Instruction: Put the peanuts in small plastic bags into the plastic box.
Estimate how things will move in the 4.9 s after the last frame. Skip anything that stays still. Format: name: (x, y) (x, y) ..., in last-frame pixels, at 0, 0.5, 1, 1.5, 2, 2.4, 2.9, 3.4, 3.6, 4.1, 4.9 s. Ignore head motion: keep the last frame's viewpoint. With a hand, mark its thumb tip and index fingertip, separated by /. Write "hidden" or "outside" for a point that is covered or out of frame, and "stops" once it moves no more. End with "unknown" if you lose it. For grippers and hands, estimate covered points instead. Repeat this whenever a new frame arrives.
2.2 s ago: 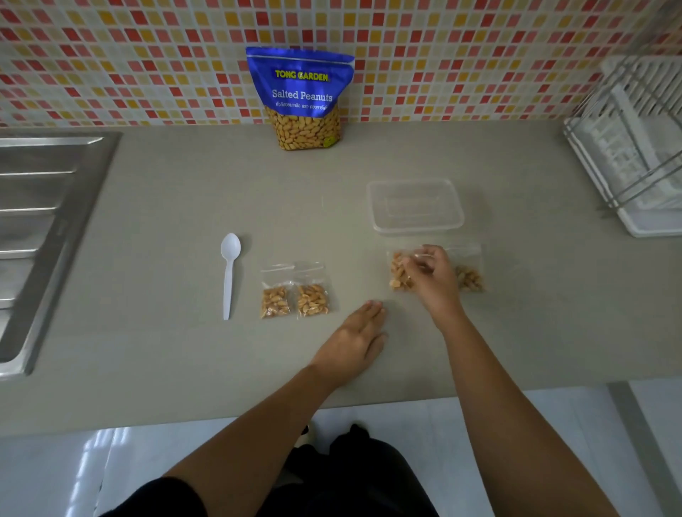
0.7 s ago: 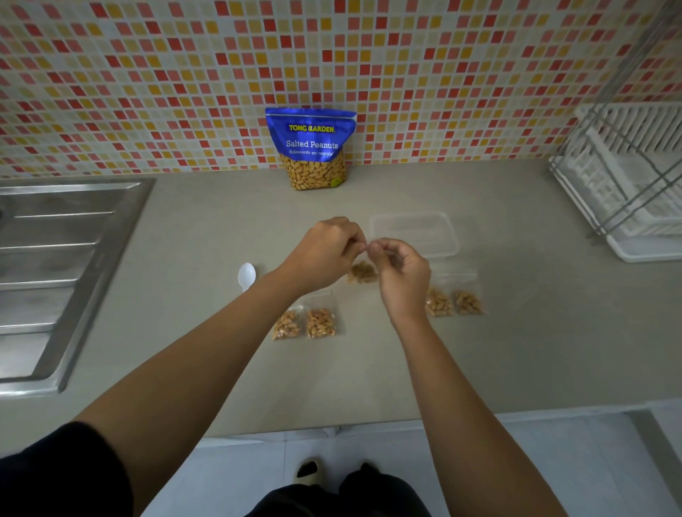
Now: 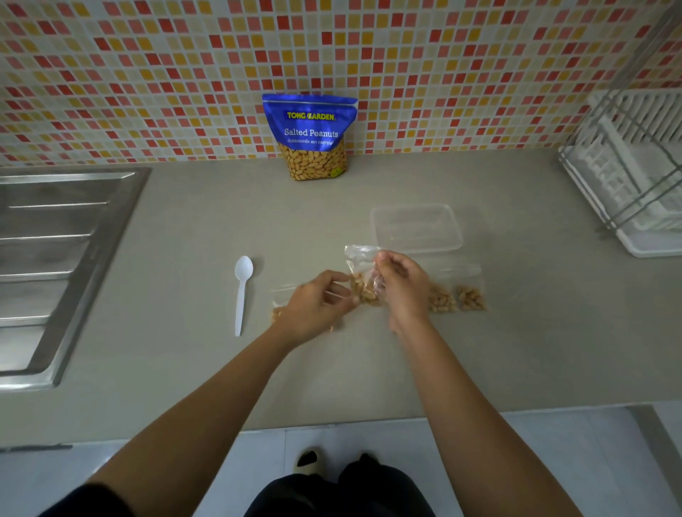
small zip bag of peanuts: (364, 279) (350, 305) (349, 291) (349, 307) stops
small zip bag of peanuts: (441, 294) (441, 294) (441, 281) (441, 289) (435, 276) (415, 282) (399, 282) (395, 292) (389, 292) (379, 305) (381, 306)
left hand: (357, 297)/(353, 285) (336, 313)/(335, 305) (373, 304)/(373, 295) (429, 296)/(419, 291) (421, 295)/(422, 295) (394, 255)/(392, 244) (387, 256)/(382, 260) (375, 266)/(365, 277) (386, 307)/(372, 289) (376, 309)/(365, 305) (435, 336)/(420, 332)
right hand: (380, 254)/(377, 255) (358, 280)/(360, 283) (431, 276)/(434, 273) (439, 277)/(450, 280) (439, 259)/(435, 263) (410, 256)/(408, 254) (402, 250)/(401, 251) (409, 260)/(403, 261) (403, 266)/(400, 268) (384, 278)/(386, 282) (471, 271)/(472, 275)

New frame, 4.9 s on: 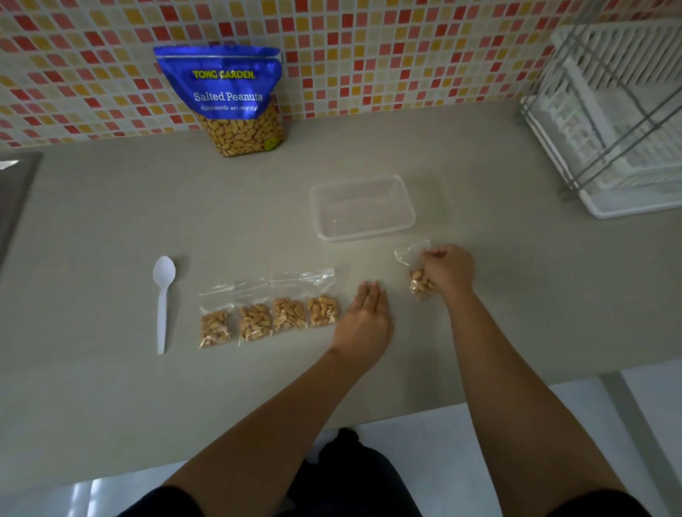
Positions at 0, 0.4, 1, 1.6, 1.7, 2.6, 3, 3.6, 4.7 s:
small zip bag of peanuts: (419, 274) (427, 258) (358, 154) (301, 174) (309, 176) (352, 239) (351, 292) (351, 302) (351, 302)
clear plastic box: (362, 210) (362, 210) (362, 210) (362, 210) (362, 210) (362, 210) (362, 210) (362, 210) (267, 231)
clear plastic lid: (362, 207) (362, 207) (362, 207) (362, 207) (362, 207) (362, 207) (362, 207) (362, 207) (263, 222)
left hand: (387, 330)/(375, 323) (386, 309)/(375, 285) (330, 96)/(326, 62) (296, 101)/(291, 112) (297, 106)/(289, 120) (346, 262)/(344, 264) (343, 302)/(333, 294) (325, 232)/(306, 218) (221, 233)/(220, 243)
right hand: (427, 251)/(429, 254) (442, 233)/(433, 235) (379, 95)/(372, 92) (318, 105)/(311, 106) (326, 109)/(320, 112) (373, 205)/(367, 210) (364, 263)/(365, 268) (424, 208)/(430, 213) (303, 226)/(320, 208)

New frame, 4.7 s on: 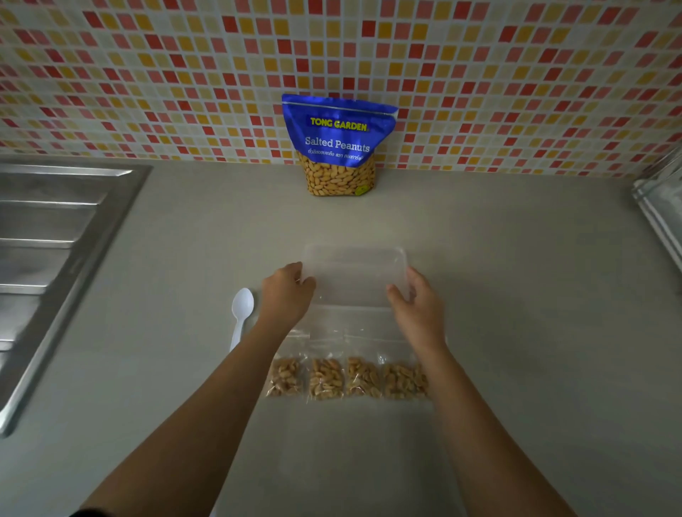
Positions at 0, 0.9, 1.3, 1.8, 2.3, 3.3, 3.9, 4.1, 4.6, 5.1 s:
small zip bag of peanuts: (285, 371) (285, 371) (285, 371) (285, 371) (285, 371) (285, 371) (285, 371) (285, 371) (291, 370) (322, 276)
small zip bag of peanuts: (397, 373) (397, 373) (397, 373) (397, 373) (397, 373) (397, 373) (397, 373) (397, 373) (400, 371) (375, 279)
small zip bag of peanuts: (420, 378) (420, 378) (420, 378) (429, 373) (433, 318) (383, 291) stops
clear plastic lid: (354, 276) (447, 233) (454, 273) (447, 274) stops
left hand: (307, 278)/(303, 287) (382, 193)/(373, 184) (310, 276)/(292, 247) (309, 287)/(296, 248) (305, 287)/(301, 246) (305, 286)/(299, 248) (310, 275)/(297, 250) (284, 325)/(280, 306) (282, 364)/(287, 357) (310, 274)/(316, 269)
right hand: (390, 285)/(407, 266) (482, 263)/(509, 229) (463, 290)/(489, 276) (428, 353)/(453, 354) (429, 298)/(449, 292) (385, 291)/(384, 285) (385, 284)/(386, 263) (403, 334)/(410, 318) (388, 383)/(392, 365) (377, 291)/(375, 263)

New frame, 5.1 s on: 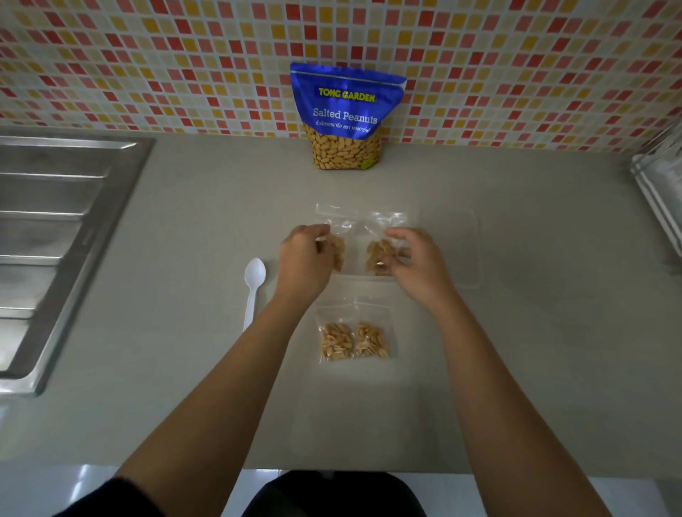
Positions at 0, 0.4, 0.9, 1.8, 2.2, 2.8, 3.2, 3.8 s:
small zip bag of peanuts: (336, 335) (336, 335) (342, 336) (353, 248) (355, 253) hidden hidden hidden
small zip bag of peanuts: (371, 334) (371, 334) (367, 333) (381, 248) (378, 252) hidden hidden hidden
small zip bag of peanuts: (384, 247) (366, 254) (369, 254) hidden hidden hidden hidden hidden
clear plastic lid: (451, 246) (451, 246) (451, 246) (451, 246) (451, 246) (450, 243) (442, 199) (367, 241)
left hand: (322, 242)/(327, 238) (330, 251)/(332, 241) (343, 323)/(330, 301) (341, 244)/(348, 227) (336, 244)/(338, 231) (319, 252)/(307, 229) (328, 203)/(316, 187) (313, 237)/(311, 225)
right hand: (385, 259)/(383, 232) (369, 261)/(371, 239) (372, 331)/(382, 314) (388, 256)/(386, 232) (397, 249)/(398, 228) (439, 273)/(491, 264) (478, 214)/(496, 205) (417, 229)/(423, 213)

